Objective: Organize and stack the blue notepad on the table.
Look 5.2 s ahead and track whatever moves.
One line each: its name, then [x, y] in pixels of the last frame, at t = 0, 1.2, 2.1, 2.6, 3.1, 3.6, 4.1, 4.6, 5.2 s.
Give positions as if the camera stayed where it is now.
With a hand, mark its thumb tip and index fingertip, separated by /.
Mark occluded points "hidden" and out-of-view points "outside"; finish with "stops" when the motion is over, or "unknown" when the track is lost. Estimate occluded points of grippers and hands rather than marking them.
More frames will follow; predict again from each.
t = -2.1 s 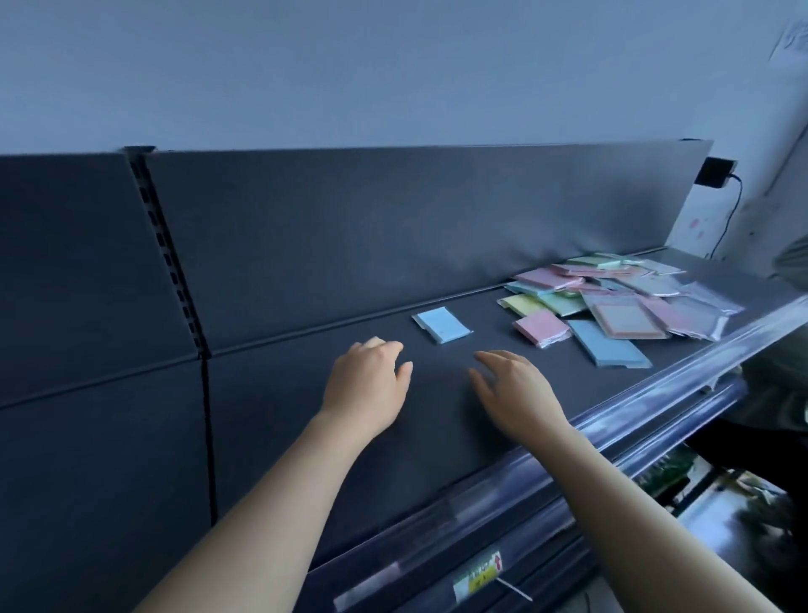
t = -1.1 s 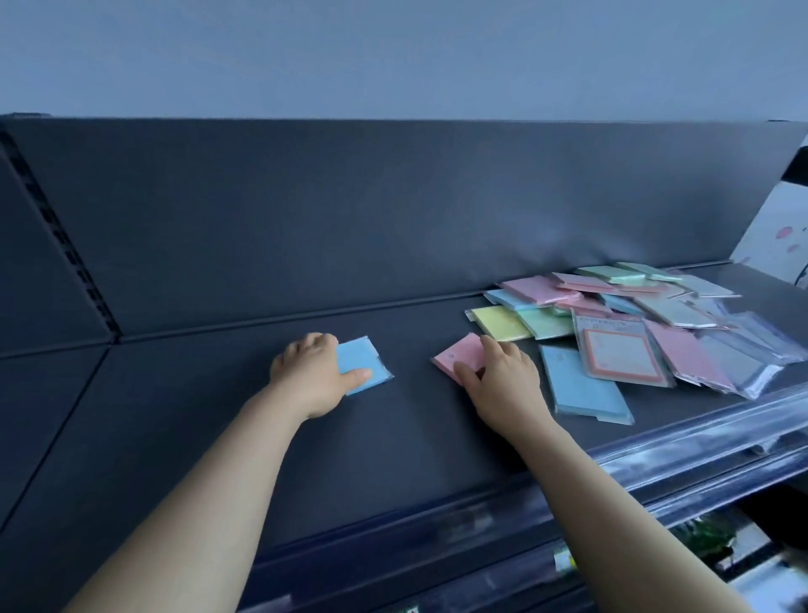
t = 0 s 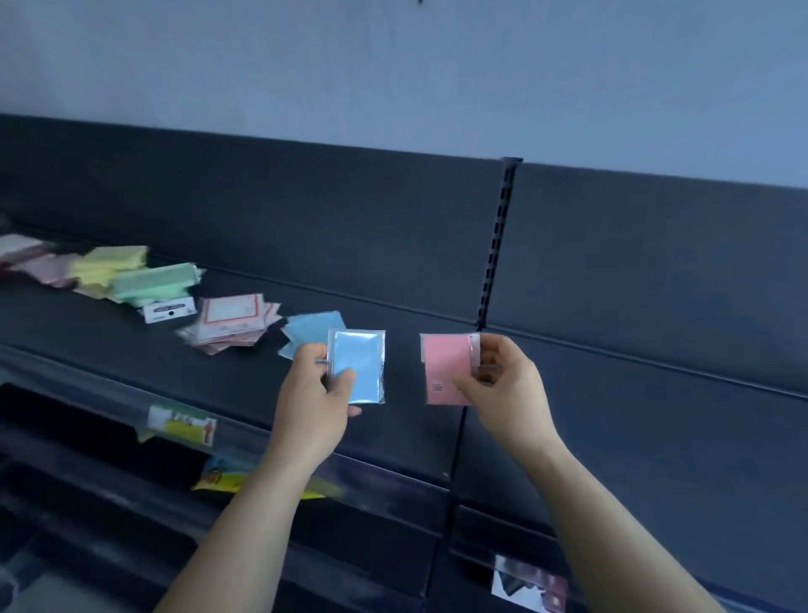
small blue notepad: [357, 367] [319, 325] stops
small pink notepad: [448, 369] [284, 281] [36, 232] [48, 254] [52, 257] stops
left hand: [345, 368]/[338, 355] [266, 294]/[272, 289] [25, 237]/[34, 232] [32, 252]/[38, 255] [60, 238]/[70, 229] [152, 279]/[164, 271] [306, 336]/[321, 327] [459, 359]/[459, 357] [680, 403]/[658, 396]
right hand: [464, 380]/[465, 348] [310, 293]/[310, 268] [53, 236]/[79, 227] [72, 251]/[90, 254] [96, 233]/[120, 227] [192, 291]/[208, 283] [366, 372]/[383, 356] [517, 401]/[531, 388] [790, 439]/[796, 430]

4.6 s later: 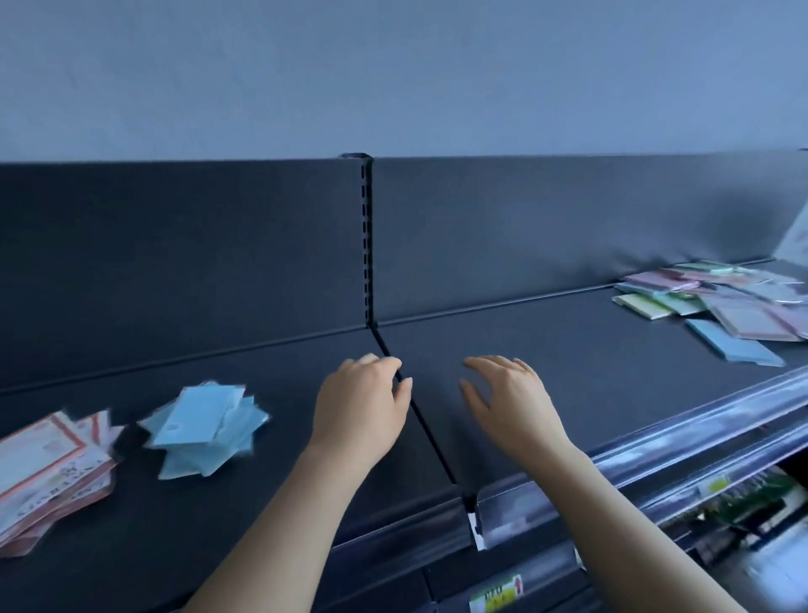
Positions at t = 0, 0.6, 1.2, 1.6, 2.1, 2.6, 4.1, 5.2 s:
large pink notepad: [658, 281] [658, 281] [658, 281] [639, 286] [560, 318] [549, 332] [312, 441] outside
square pink notepad: hidden [732, 265] [729, 263] [710, 264] [636, 286] [602, 297] [401, 384] outside
small blue notepad: hidden [636, 289] [636, 289] [620, 296] [562, 335] hidden [531, 335] [531, 335]
square blue notepad: hidden hidden hidden [705, 294] [597, 294] stops
large green notepad: [680, 303] [680, 303] [680, 303] [668, 310] [616, 333] stops
large yellow notepad: [643, 306] [643, 306] [643, 306] [634, 311] [589, 352] stops
orange-bordered white notepad: [755, 319] [755, 319] [755, 319] [746, 331] [702, 344] [674, 344] stops
long blue notepad: [735, 344] [735, 344] [735, 344] [731, 350] [712, 367] [698, 369] stops
large blue notepad: hidden hidden hidden [737, 319] [660, 315] [650, 315] stops
left hand: [408, 369]/[398, 367] [552, 327]/[533, 327] [639, 298]/[617, 292] [626, 306]/[606, 299] [575, 307]/[540, 298] [591, 334]/[530, 323] [285, 440]/[273, 426] unknown
right hand: [466, 381]/[466, 364] [607, 322]/[602, 315] [687, 289]/[690, 267] [676, 301]/[672, 276] [608, 315]/[588, 299] [573, 313]/[572, 304] [393, 375]/[376, 340] outside

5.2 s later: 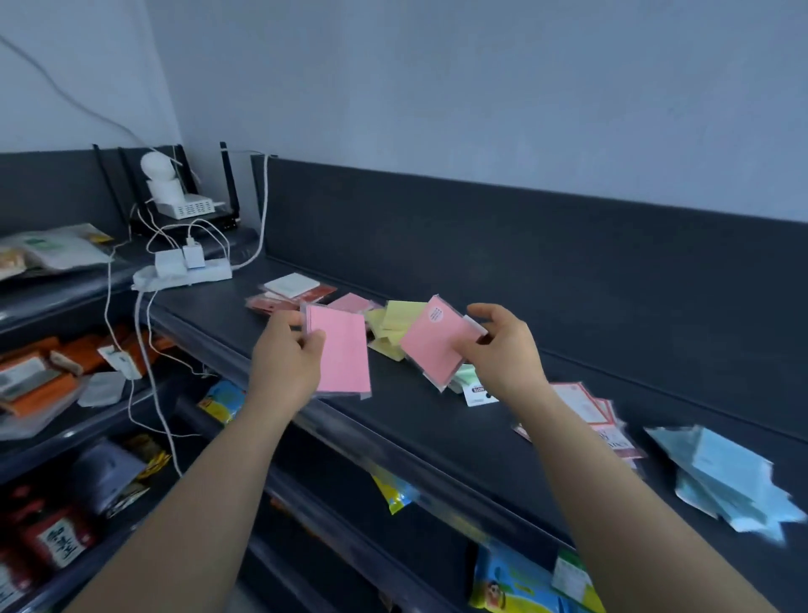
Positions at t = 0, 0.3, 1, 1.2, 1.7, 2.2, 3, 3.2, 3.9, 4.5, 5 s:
large pink notepad: [337, 350] [309, 301] [344, 311] stops
square pink notepad: [441, 341] [409, 300] [380, 283] [356, 289] [351, 297] stops
left hand: [316, 328]/[308, 320] [291, 285]/[282, 276] [334, 280]/[335, 272] [316, 272]/[322, 265] [322, 278]/[329, 271] [398, 313]/[403, 308] outside outside outside outside outside
right hand: [461, 337]/[469, 306] [426, 298]/[435, 272] [393, 281]/[406, 269] [369, 284]/[379, 278] [371, 281]/[386, 273] [454, 329]/[472, 322] outside outside outside outside outside

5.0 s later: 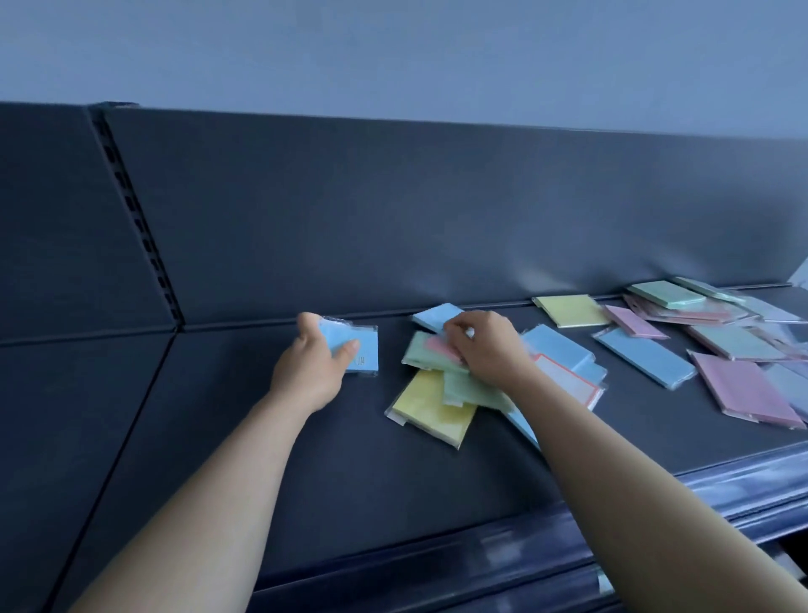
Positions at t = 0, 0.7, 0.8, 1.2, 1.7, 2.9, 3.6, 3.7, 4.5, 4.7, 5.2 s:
small blue notepad: [350, 346] [346, 350] [330, 352] [158, 383] outside hidden hidden hidden hidden hidden hidden
square blue notepad: [441, 317] [426, 308] [417, 310] [294, 333] outside outside stops
square green notepad: [427, 354] [427, 354] [427, 354] [427, 354] [427, 354] [427, 354] [427, 354] [427, 354] [440, 369] [438, 371] [440, 381]
large green notepad: [472, 389] [472, 389] [472, 389] [472, 389] [472, 389] [472, 389] [472, 389] [472, 389] [467, 399] [463, 397] [473, 409]
left hand: [353, 336]/[319, 325] [333, 351]/[321, 332] [319, 354]/[305, 336] [144, 390]/[138, 378] outside outside outside/[12, 414] [97, 417]/[119, 405] [421, 367]/[403, 391] [415, 366]/[401, 384] [439, 367]/[396, 334]
right hand: [457, 329]/[455, 344] [444, 318]/[436, 271] [437, 320]/[431, 270] [317, 345]/[309, 283] outside/[11, 315] outside [169, 408]/[206, 361] [266, 403]/[293, 368] [473, 415]/[478, 408] [475, 408]/[470, 406] [493, 413]/[482, 417]

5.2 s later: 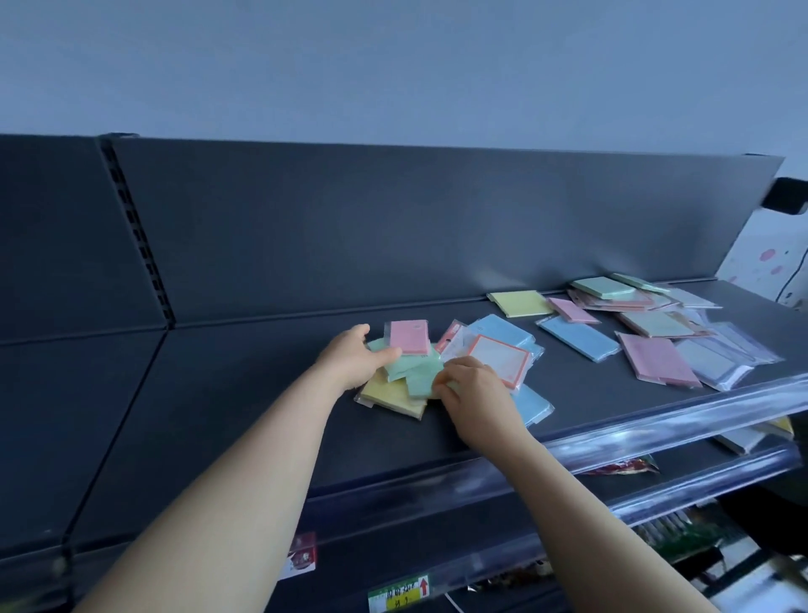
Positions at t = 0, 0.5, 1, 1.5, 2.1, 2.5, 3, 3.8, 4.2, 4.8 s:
square green notepad: [401, 361] [398, 365] [368, 365] [292, 360] outside outside outside outside hidden hidden
large green notepad: [425, 379] [436, 367] [421, 369] [375, 343] outside outside outside outside outside outside
left hand: [398, 348]/[364, 324] [393, 349]/[362, 360] [348, 360]/[352, 371] [264, 349]/[258, 338] outside outside outside outside outside outside
right hand: [441, 381]/[434, 386] [406, 386]/[460, 364] [404, 400]/[450, 370] [394, 348]/[388, 328] outside outside outside outside outside outside

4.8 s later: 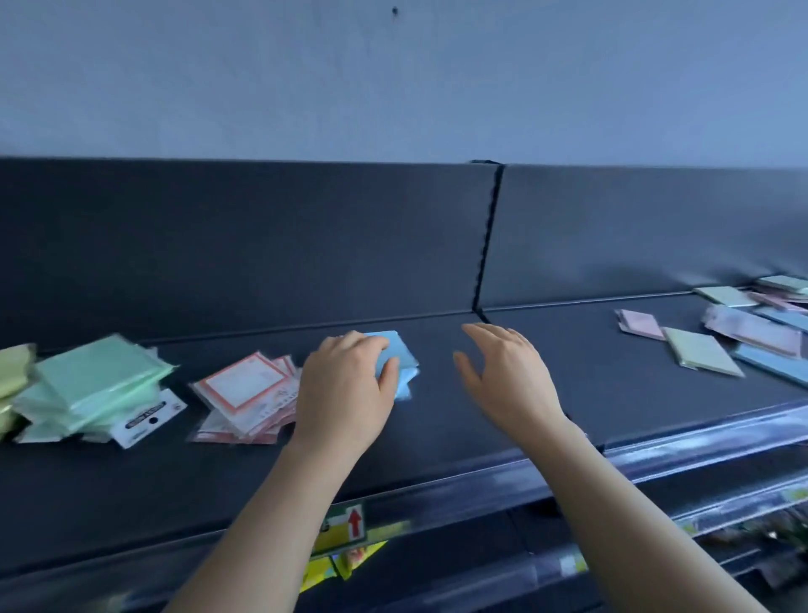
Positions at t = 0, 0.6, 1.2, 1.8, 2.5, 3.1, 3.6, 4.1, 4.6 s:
small pink notepad: [640, 324] [640, 324] [639, 324] [622, 351] [589, 362] [402, 441] [52, 544] outside outside
large yellow notepad: [702, 351] [702, 351] [690, 340] [682, 339] [635, 342] [473, 373] [214, 425] [50, 360] outside
left hand: [388, 360]/[384, 351] [625, 334]/[612, 330] [646, 331]/[636, 317] [633, 344]/[601, 329] [589, 358]/[580, 339] [392, 436]/[374, 429] [14, 538]/outside outside outside
right hand: [464, 349]/[475, 343] [706, 359]/[700, 360] [693, 349]/[684, 348] [680, 348]/[696, 326] [649, 347]/[633, 319] [496, 368]/[472, 338] [245, 414]/[235, 369] [81, 353]/[79, 311] outside/[6, 343]

